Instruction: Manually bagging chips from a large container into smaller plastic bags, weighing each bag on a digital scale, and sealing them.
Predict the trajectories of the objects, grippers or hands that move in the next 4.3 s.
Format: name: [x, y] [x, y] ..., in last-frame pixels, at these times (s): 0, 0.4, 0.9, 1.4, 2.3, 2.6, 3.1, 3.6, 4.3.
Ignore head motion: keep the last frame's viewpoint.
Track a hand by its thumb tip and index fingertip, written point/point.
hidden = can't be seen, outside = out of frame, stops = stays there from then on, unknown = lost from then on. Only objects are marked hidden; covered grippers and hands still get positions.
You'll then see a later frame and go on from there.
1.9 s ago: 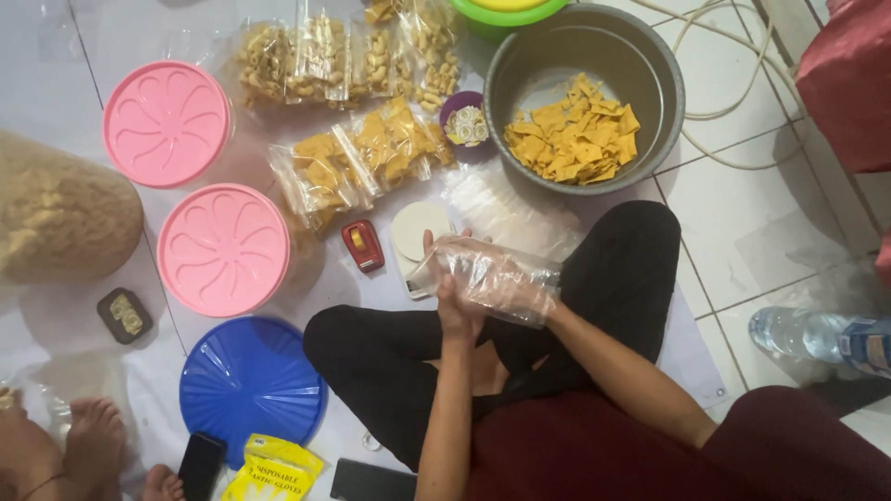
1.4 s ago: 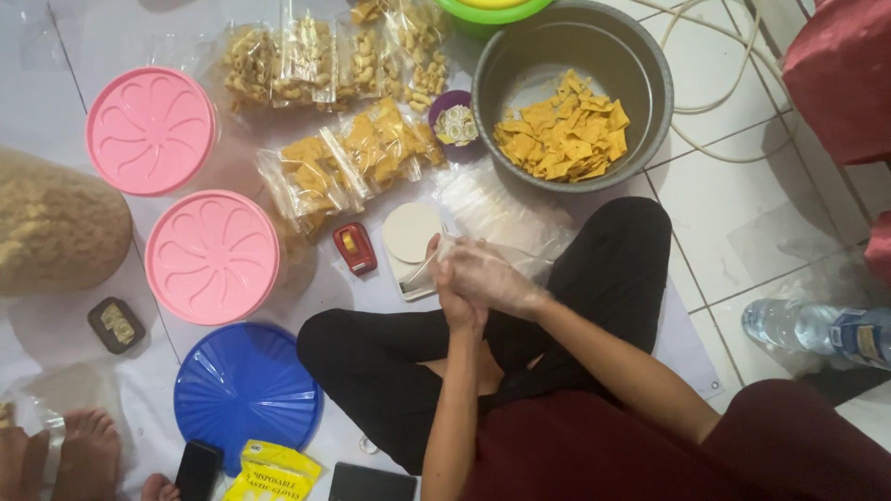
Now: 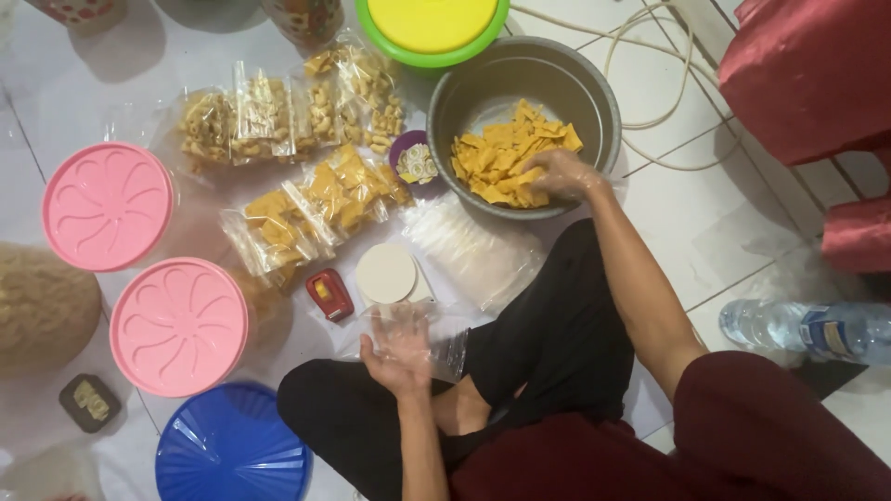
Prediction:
small clear plastic bag: [415, 338] [415, 338] [401, 315] [386, 309] [391, 316] [408, 306] [408, 319] [414, 321] [405, 299]
handful of yellow chips: hidden [555, 175] [539, 177] [411, 316] [365, 330] [402, 303] [396, 321] [403, 321] [397, 301]
handful of yellow chips: hidden hidden hidden hidden hidden hidden hidden [551, 178] [497, 248]
left hand: [359, 337]/[372, 313] [360, 336]/[374, 312] [353, 321]/[376, 299] [334, 328]/[366, 292] [345, 338]/[378, 280] [366, 326]/[389, 287] [362, 335]/[382, 309] [369, 334]/[391, 307] [359, 320]/[380, 287]
right hand: [531, 190]/[522, 173] [556, 186]/[555, 167] [537, 190]/[531, 165] [421, 334]/[406, 316] [399, 369]/[377, 340] [422, 369]/[400, 335] [502, 246]/[498, 235] [548, 196]/[553, 174] [497, 266]/[494, 240]

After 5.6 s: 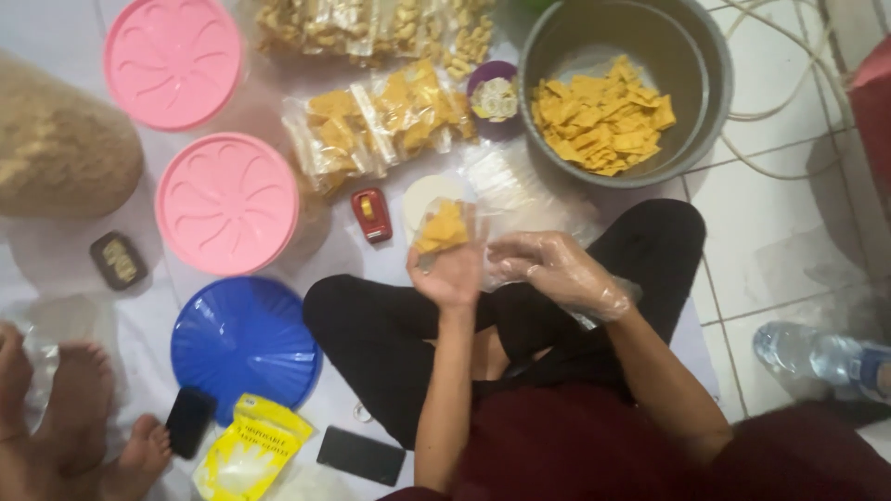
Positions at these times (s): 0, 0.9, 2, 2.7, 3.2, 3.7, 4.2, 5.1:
small clear plastic bag: [451, 234] [446, 248] [451, 226] [449, 254] [458, 253] stops
yellow chip: hidden hidden [482, 239] [431, 271] [440, 266] stops
left hand: [410, 247]/[428, 208] [401, 258]/[426, 225] [400, 242]/[429, 199] [401, 259]/[428, 222] [410, 253]/[438, 222] [411, 251]/[442, 219] stops
right hand: [499, 270]/[489, 248] [579, 127]/[572, 108] [483, 244]/[491, 224] [655, 161]/[646, 149] [659, 81]/[650, 61] [628, 116]/[637, 115] [621, 82]/[641, 47] [668, 102]/[670, 80]

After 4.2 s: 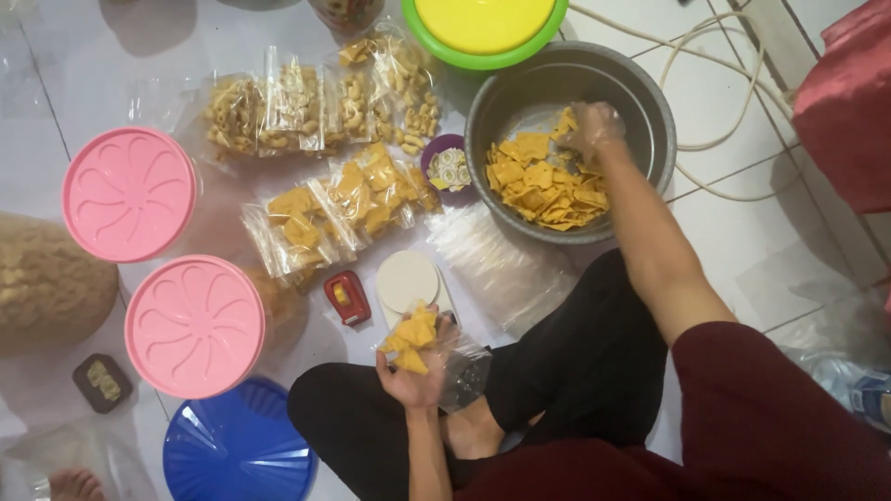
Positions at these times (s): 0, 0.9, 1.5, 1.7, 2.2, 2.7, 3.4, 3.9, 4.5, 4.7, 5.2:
small clear plastic bag: [425, 347] [424, 348] [417, 339] [418, 344] [420, 339] [429, 325] [409, 305] [409, 305] [409, 305] [409, 305] [428, 332]
yellow chip: hidden [602, 147] [501, 309] [451, 363] hidden hidden hidden hidden hidden hidden hidden
left hand: [375, 351]/[404, 310] [375, 347]/[403, 308] [373, 353]/[394, 311] [370, 354]/[398, 309] [378, 351]/[403, 302] [416, 346]/[396, 305] [351, 365]/[336, 348] [345, 367]/[333, 350] [347, 366]/[335, 351] [356, 362]/[341, 347] [390, 341]/[413, 315]
right hand: [559, 144]/[572, 109] [604, 166]/[602, 144] [511, 322]/[501, 301] [464, 372]/[456, 359] [490, 355]/[498, 299] [473, 310]/[480, 291] [453, 261]/[466, 240] [520, 257]/[523, 255] [460, 306]/[464, 287] [435, 315]/[435, 306] [456, 357]/[432, 353]

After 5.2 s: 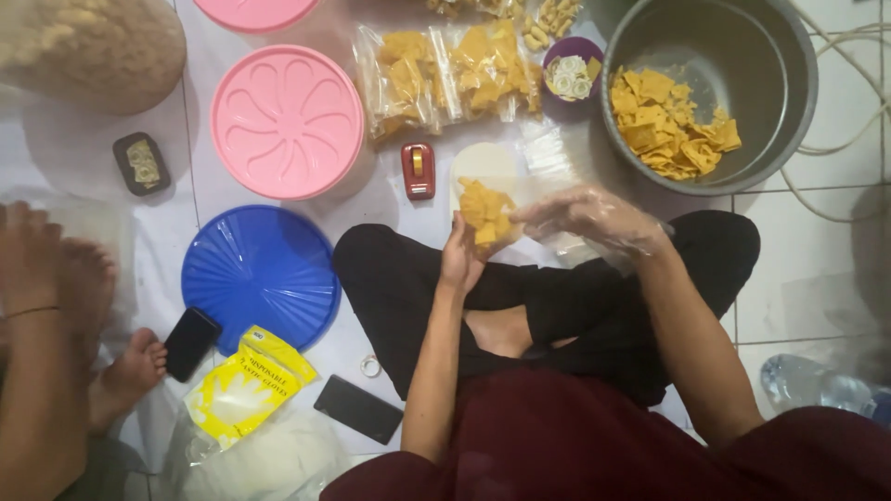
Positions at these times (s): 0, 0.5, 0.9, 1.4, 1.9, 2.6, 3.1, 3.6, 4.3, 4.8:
small clear plastic bag: [491, 214] [488, 221] [493, 224] [493, 220] [490, 178] stops
yellow chip: hidden [497, 222] [545, 221] hidden hidden hidden hidden hidden hidden hidden
yellow chip: hidden hidden hidden hidden hidden hidden hidden [498, 187] [574, 188] [683, 156]
left hand: [454, 209]/[479, 196] [476, 224]/[474, 206] [464, 221]/[471, 206] [453, 214]/[471, 203] [459, 175]/[464, 166] [425, 227]/[432, 202] [432, 223]/[437, 204] [465, 220]/[460, 203] [457, 214]/[452, 199] [439, 224]/[443, 200]
right hand: [566, 205]/[525, 208] [504, 241]/[502, 222] [554, 228]/[554, 209] [638, 180]/[640, 184] [556, 198]/[555, 179] [603, 205]/[607, 199] [584, 206]/[582, 196] [517, 200]/[516, 191] [595, 197]/[596, 184] [696, 172]/[703, 155]

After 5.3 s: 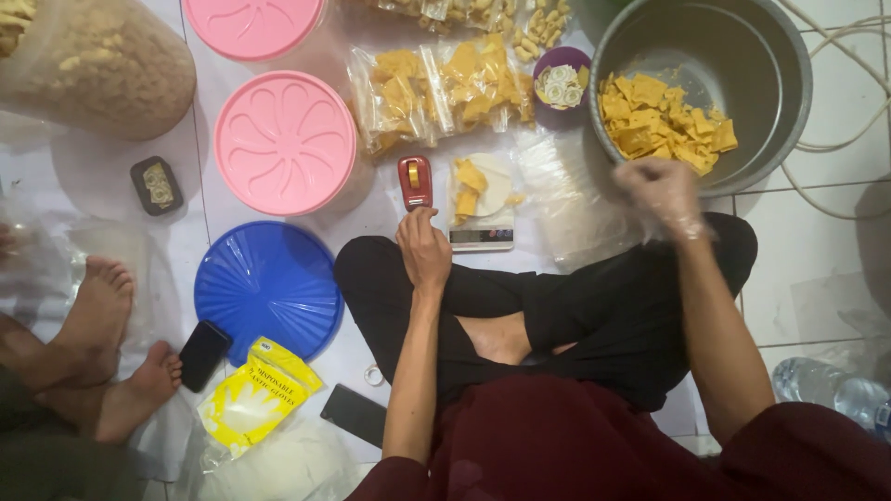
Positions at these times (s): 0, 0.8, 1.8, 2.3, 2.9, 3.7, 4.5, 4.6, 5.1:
small clear plastic bag: [479, 189] [479, 189] [479, 189] [479, 189] [479, 189] [479, 189] [534, 210] [552, 203] [577, 251]
small yellow chip piece: [515, 199] hidden [573, 188] hidden hidden hidden hidden hidden hidden
left hand: [430, 229]/[438, 212] [453, 226]/[450, 214] [437, 228]/[438, 200] [430, 230]/[431, 206] [427, 230]/[433, 210] [464, 220]/[450, 198] [489, 195]/[531, 190] [511, 190]/[552, 191] [554, 223]/[587, 238]
right hand: [620, 178]/[621, 172] [532, 203]/[532, 201] [578, 204]/[581, 193] [689, 162]/[695, 158] [655, 169]/[656, 165] [590, 148]/[589, 177] [536, 218]/[542, 218] [559, 243]/[565, 231] [687, 119]/[669, 124]

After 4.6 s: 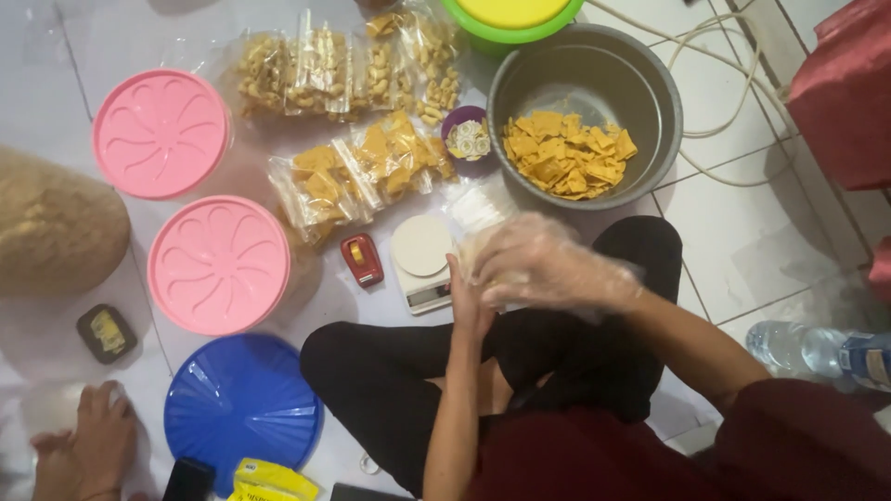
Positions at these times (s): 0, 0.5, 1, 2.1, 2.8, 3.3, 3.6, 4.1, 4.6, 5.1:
small clear plastic bag: [477, 257] [525, 288] [518, 285] [510, 289] [514, 283] [509, 286] [505, 285] [499, 269] [484, 278] [430, 258]
left hand: [444, 251]/[482, 240] [497, 266]/[531, 270] [490, 261]/[525, 267] [486, 267]/[511, 263] [489, 261]/[522, 266] [483, 262]/[518, 267] [476, 256]/[511, 260] [465, 249]/[499, 245] [442, 264]/[480, 254] [387, 257]/[399, 252]
right hand: [480, 303]/[484, 289] [582, 141]/[570, 149] [579, 145]/[581, 134] [596, 97]/[589, 108] [588, 132]/[587, 124] [568, 147]/[574, 144] [574, 140]/[578, 135] [569, 221]/[567, 210] [522, 300]/[503, 278] [491, 252]/[482, 245]

